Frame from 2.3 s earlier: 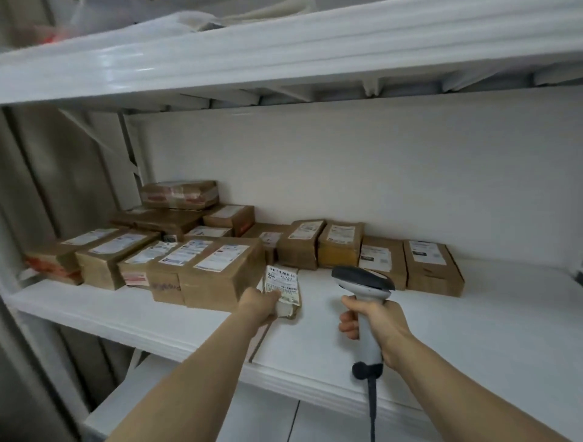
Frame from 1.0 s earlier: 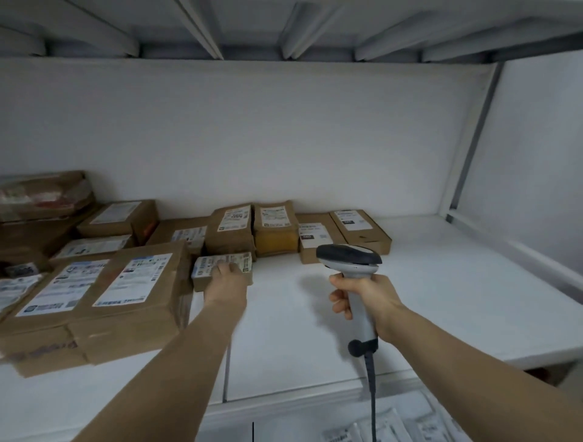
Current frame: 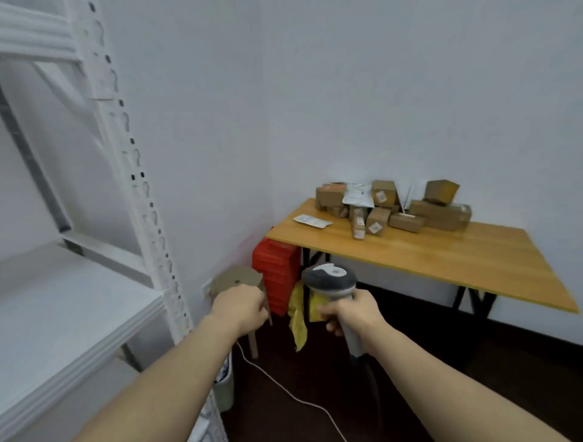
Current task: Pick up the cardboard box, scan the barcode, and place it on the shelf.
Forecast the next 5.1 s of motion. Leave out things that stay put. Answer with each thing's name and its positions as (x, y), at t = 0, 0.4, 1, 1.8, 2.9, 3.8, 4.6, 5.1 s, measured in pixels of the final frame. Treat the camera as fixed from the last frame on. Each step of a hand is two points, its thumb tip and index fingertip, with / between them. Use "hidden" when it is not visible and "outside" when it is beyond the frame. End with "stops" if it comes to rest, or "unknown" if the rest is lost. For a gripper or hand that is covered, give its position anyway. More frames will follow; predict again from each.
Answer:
gray and black barcode scanner: (337, 299) (406, 263) (417, 216) (404, 222) (407, 177) (415, 169) (405, 172) (402, 172)
long narrow cardboard box with red print: (358, 222) (358, 222) (358, 222) (362, 224) (374, 178) (374, 170) (354, 172) (351, 173)
left hand: (262, 306)/(255, 310) (328, 264)/(328, 266) (360, 227)/(357, 227) (366, 228)/(357, 231) (362, 171)/(360, 175) (361, 175)/(358, 168) (344, 176)/(340, 167) (341, 176)/(337, 168)
right hand: (319, 311)/(325, 309) (389, 270)/(394, 272) (404, 220)/(407, 222) (394, 224)/(397, 225) (393, 181)/(396, 181) (400, 173)/(404, 171) (392, 181)/(399, 180) (389, 181)/(396, 180)

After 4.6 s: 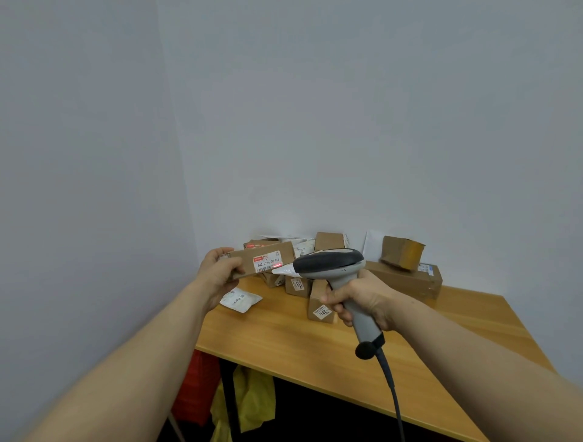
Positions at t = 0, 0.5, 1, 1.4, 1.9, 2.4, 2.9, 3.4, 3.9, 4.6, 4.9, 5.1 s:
gray and black barcode scanner: (342, 284) (336, 282) (333, 282) (329, 283) (326, 297) (301, 385) hidden hidden hidden hidden hidden hidden
long narrow cardboard box with red print: (261, 260) (256, 260) (252, 261) (247, 262) (243, 284) (185, 433) hidden hidden hidden hidden hidden hidden
left hand: (240, 271)/(236, 251) (236, 271)/(232, 251) (231, 272)/(227, 253) (227, 273)/(223, 254) (220, 278)/(224, 281) (128, 365)/(165, 400) unknown
right hand: (318, 302)/(331, 303) (312, 300)/(326, 301) (311, 299)/(324, 301) (306, 301)/(318, 302) (298, 313)/(306, 305) (263, 400)/(268, 373) unknown

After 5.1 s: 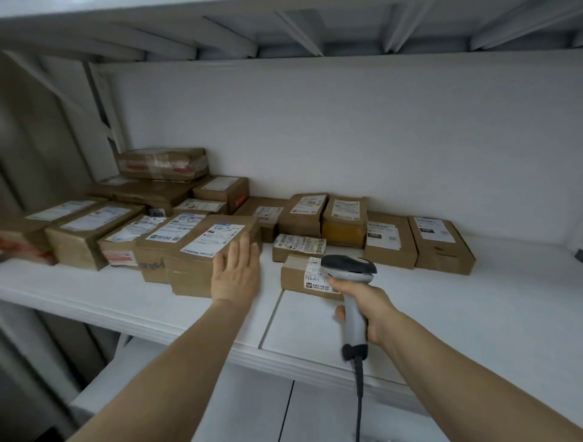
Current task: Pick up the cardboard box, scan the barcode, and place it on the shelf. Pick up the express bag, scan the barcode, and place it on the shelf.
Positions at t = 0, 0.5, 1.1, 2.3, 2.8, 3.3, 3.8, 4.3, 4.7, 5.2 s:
gray and black barcode scanner: (352, 290) (346, 285) (363, 289) hidden hidden hidden hidden hidden hidden hidden
long narrow cardboard box with red print: (312, 277) (312, 277) (299, 266) hidden hidden hidden hidden hidden hidden hidden
large cardboard box with blue-white label: (213, 253) (222, 245) stops
left hand: (242, 276)/(253, 235) (246, 279)/(239, 229) (294, 277)/(313, 252) unknown
right hand: (323, 282)/(334, 289) (322, 281)/(330, 288) (339, 280)/(343, 285) unknown

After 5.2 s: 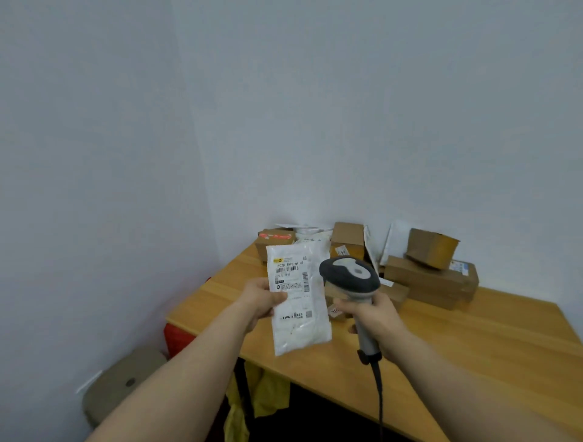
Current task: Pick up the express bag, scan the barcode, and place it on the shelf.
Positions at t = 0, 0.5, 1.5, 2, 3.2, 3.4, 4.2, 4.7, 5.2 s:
gray and black barcode scanner: (355, 296) (350, 298) (353, 293) (290, 335) hidden hidden hidden hidden hidden
small white express bag with yellow logo: (299, 296) (288, 289) (290, 286) (238, 392) hidden hidden hidden hidden hidden
left hand: (287, 297)/(287, 290) (275, 283)/(279, 281) (277, 280)/(279, 278) (212, 354)/(214, 362) unknown
right hand: (332, 301)/(339, 298) (324, 314)/(337, 315) (326, 307)/(335, 307) (263, 364)/(275, 359) unknown

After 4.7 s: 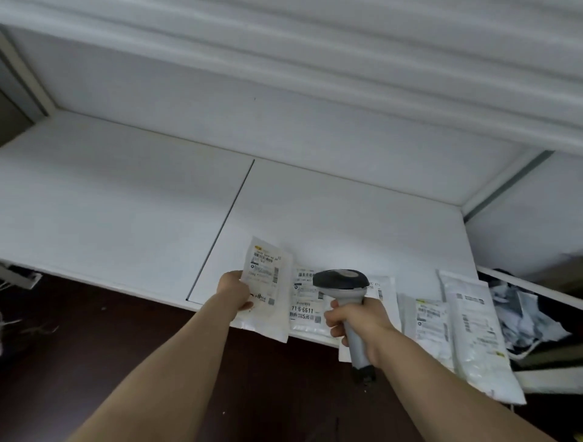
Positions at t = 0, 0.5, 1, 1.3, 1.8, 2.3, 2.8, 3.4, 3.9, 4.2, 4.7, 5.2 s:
gray and black barcode scanner: (347, 305) (398, 335) hidden hidden hidden hidden hidden hidden hidden hidden hidden hidden
small white express bag with yellow logo: (265, 289) (332, 345) stops
left hand: (237, 294)/(253, 278) (281, 304)/(281, 296) outside unknown
right hand: (327, 321)/(329, 311) (369, 360)/(373, 343) unknown

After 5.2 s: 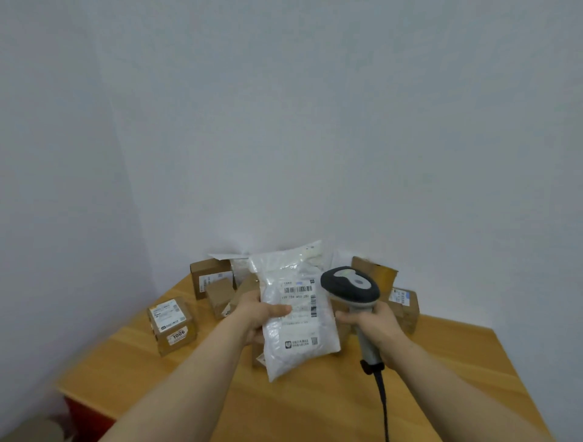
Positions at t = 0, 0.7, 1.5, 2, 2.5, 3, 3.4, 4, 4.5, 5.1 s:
gray and black barcode scanner: (358, 307) (359, 305) (362, 304) (368, 315) (283, 422) hidden hidden hidden hidden hidden
large white padded express bag: (295, 310) (281, 299) (284, 299) (285, 324) outside hidden hidden hidden hidden hidden
left hand: (293, 316)/(285, 301) (285, 303)/(271, 293) (286, 303)/(272, 293) (282, 321)/(270, 315) outside unknown
right hand: (334, 316)/(340, 308) (335, 323)/(346, 321) (338, 321)/(351, 321) (343, 330)/(347, 322) outside/(266, 425) unknown

